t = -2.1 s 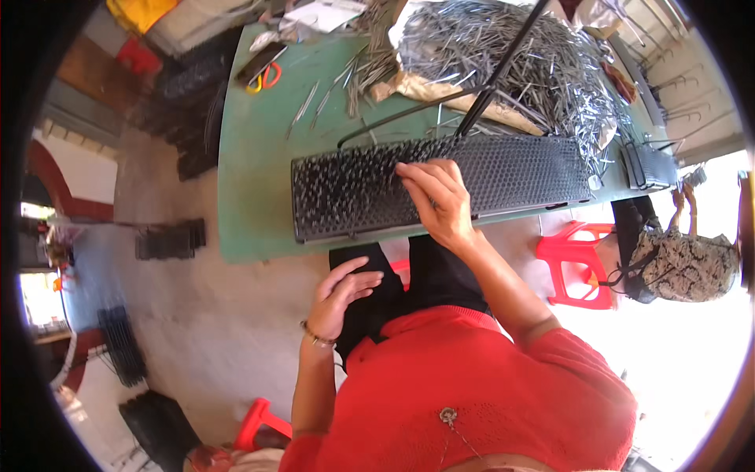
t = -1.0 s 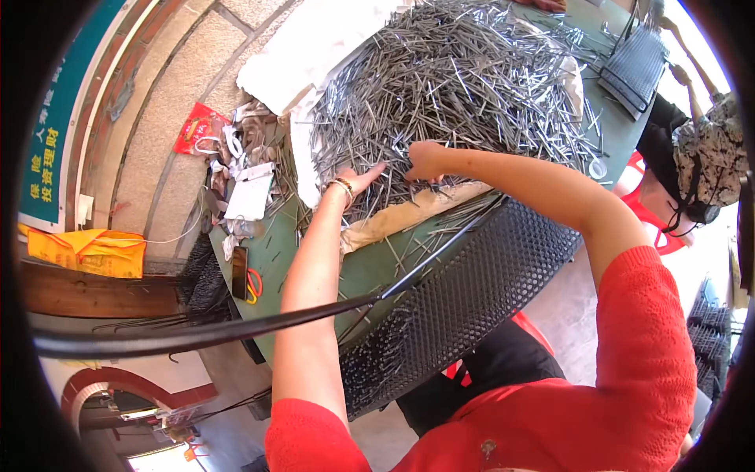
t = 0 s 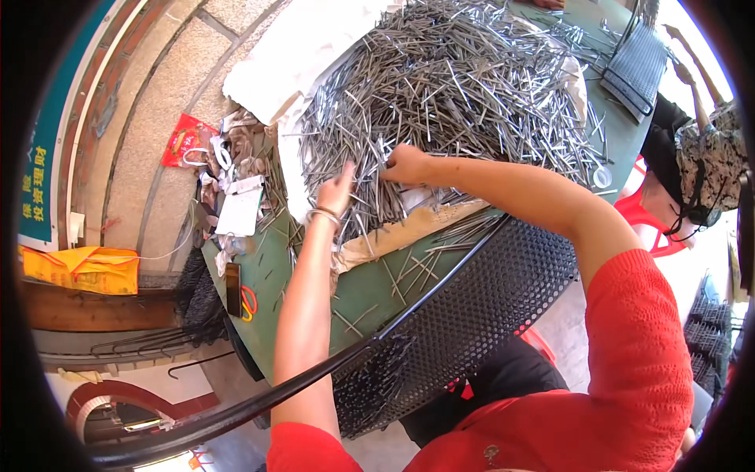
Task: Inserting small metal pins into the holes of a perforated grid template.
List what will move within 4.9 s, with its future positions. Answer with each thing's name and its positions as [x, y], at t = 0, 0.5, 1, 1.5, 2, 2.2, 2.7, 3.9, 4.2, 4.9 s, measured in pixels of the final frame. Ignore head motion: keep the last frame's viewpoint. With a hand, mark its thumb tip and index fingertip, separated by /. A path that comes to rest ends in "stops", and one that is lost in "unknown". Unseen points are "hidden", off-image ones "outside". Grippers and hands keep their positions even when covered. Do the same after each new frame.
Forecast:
large bundle of metal pins: hidden [349, 168] [350, 162] [352, 177] [337, 159] [305, 148] [335, 159] [302, 177] [243, 233] [251, 410]
left hand: [355, 166]/[347, 182] [391, 196]/[377, 185] [366, 184]/[347, 190] [375, 208]/[347, 191] [350, 189]/[337, 186] [333, 163]/[330, 160] [360, 162]/[349, 158] [284, 150]/[288, 155] [222, 210]/[229, 213] [219, 400]/[226, 400]
right hand: [379, 175]/[398, 183] [374, 178]/[381, 179] [447, 171]/[437, 169] [513, 189]/[503, 187] [572, 205]/[564, 203] [572, 207]/[564, 205] [576, 216]/[568, 213] [583, 240]/[575, 233] [536, 329]/[526, 317] [284, 403]/[270, 387]

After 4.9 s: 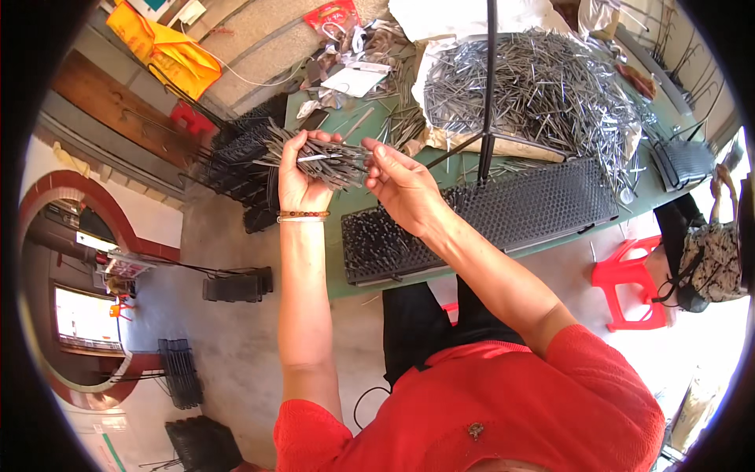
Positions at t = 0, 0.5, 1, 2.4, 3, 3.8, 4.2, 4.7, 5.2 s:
large bundle of metal pins: [319, 160] [289, 167] [267, 169] [302, 223] [456, 288] [438, 288] [442, 288] stops
small bunch of metal pins: hidden [338, 148] [309, 174] [474, 191] [459, 203] [454, 207] [449, 207] [464, 213] [468, 212]
left hand: [299, 133]/[308, 136] [269, 147]/[275, 148] [257, 151]/[261, 151] [321, 222]/[320, 210] [475, 297]/[473, 274] [456, 301]/[453, 271] [459, 301]/[459, 273] [459, 300]/[462, 275] [466, 300]/[470, 279]
right hand: [380, 150]/[363, 146] [360, 128]/[350, 135] [310, 136]/[308, 137] [483, 168]/[480, 165] [462, 187]/[462, 179] [461, 191]/[459, 184] [453, 194]/[451, 186] [466, 209]/[466, 197] [470, 204]/[468, 191]

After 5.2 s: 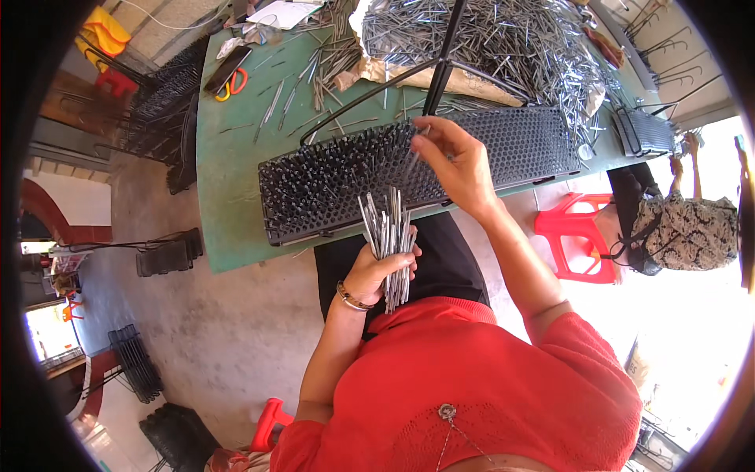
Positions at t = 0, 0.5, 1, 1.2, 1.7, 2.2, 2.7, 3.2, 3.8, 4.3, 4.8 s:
large bundle of metal pins: [389, 244] [389, 247] [390, 243] [392, 244] [396, 245] [386, 251] [379, 254] [371, 255] [379, 254] stops
small bunch of metal pins: [414, 153] [390, 152] hidden hidden hidden hidden hidden hidden hidden hidden hidden
small bunch of metal pins: hidden hidden hidden hidden hidden hidden hidden hidden [385, 198] [386, 163] [385, 181]
left hand: [411, 258]/[414, 232] [409, 256]/[412, 237] [411, 262]/[409, 242] [411, 263]/[409, 244] [413, 268]/[414, 246] [402, 271]/[406, 250] [395, 274]/[399, 254] [390, 274]/[393, 252] [397, 271]/[400, 249] [397, 269]/[399, 246] [396, 270]/[399, 243]
right hand: [417, 144]/[414, 128] [393, 144]/[388, 123] [387, 154]/[380, 138] [387, 157]/[383, 140] [391, 189]/[390, 190] [379, 156]/[376, 139] [365, 166]/[362, 147] [375, 193]/[374, 172] [390, 173]/[387, 172] [402, 147]/[397, 138] [392, 171]/[386, 163]

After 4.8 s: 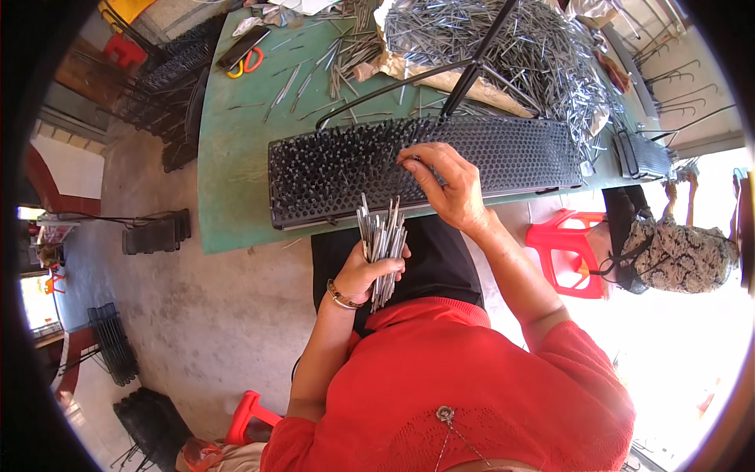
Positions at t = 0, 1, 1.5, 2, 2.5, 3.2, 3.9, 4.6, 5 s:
large bundle of metal pins: [382, 248] [381, 249] [376, 248] [373, 246] [375, 251] [363, 253] [380, 255] [375, 255] [374, 256]
left hand: [401, 264]/[404, 238] [399, 266]/[402, 238] [395, 264]/[398, 239] [394, 263]/[396, 243] [394, 266]/[398, 246] [384, 268]/[386, 254] [398, 276]/[401, 257] [393, 271]/[398, 249] [390, 272]/[396, 249]
right hand: [411, 163]/[407, 154] [395, 175]/[387, 154] [396, 165]/[386, 144] [400, 174]/[402, 159] [397, 172]/[400, 166] [363, 174]/[365, 163] [370, 207]/[367, 201] [386, 155]/[387, 144] [391, 157]/[395, 146]

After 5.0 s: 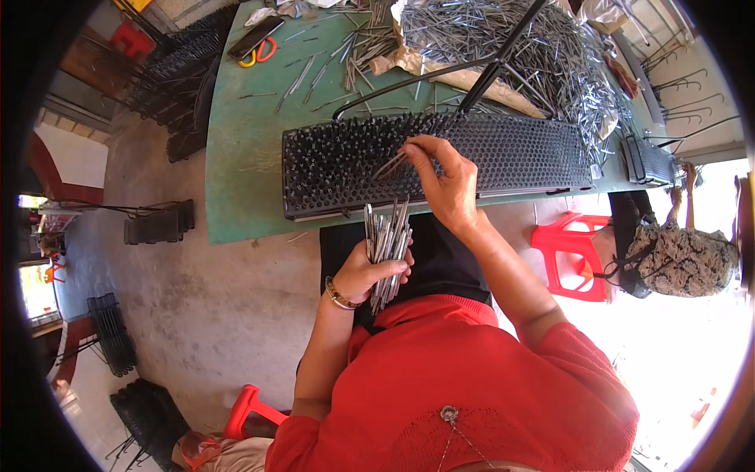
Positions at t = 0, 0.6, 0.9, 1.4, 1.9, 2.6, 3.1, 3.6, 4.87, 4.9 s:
large bundle of metal pins: [387, 250] [389, 251] [388, 251] [385, 251] [389, 251] [390, 250] [388, 250] [387, 250] [370, 269] [369, 268]
left hand: [403, 267]/[409, 244] [405, 267]/[411, 245] [405, 267]/[412, 244] [403, 264]/[408, 241] [407, 265]/[412, 240] [408, 262]/[412, 237] [406, 261]/[411, 238] [406, 261]/[410, 236] [391, 280]/[393, 259] [389, 277]/[390, 255]
right hand: [410, 151]/[414, 140] [402, 154]/[403, 141] [405, 151]/[405, 138] [391, 172]/[391, 157] [420, 166]/[415, 168] [409, 160]/[410, 148] [404, 171]/[402, 152] [401, 181]/[400, 164] [366, 174]/[363, 155] [368, 173]/[364, 155]

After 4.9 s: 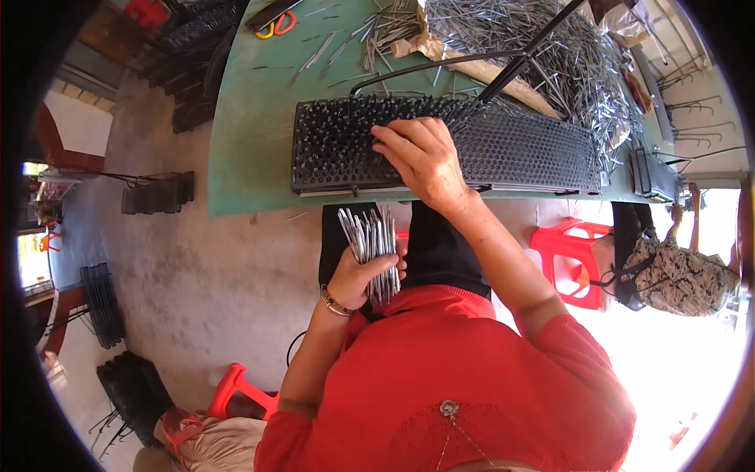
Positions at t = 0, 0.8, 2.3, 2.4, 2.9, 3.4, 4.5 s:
left hand: [393, 261]/[396, 239] [402, 253]/[401, 235] [393, 252]/[394, 235] [390, 249]/[391, 233] [396, 247]/[398, 226] [396, 238]/[395, 220] [392, 239]/[390, 224]
right hand: [382, 152]/[381, 132] [395, 191]/[393, 187] [378, 163]/[378, 149] [386, 178]/[388, 167] [414, 162]/[408, 161] [403, 133]/[401, 121] [392, 181]/[397, 166]

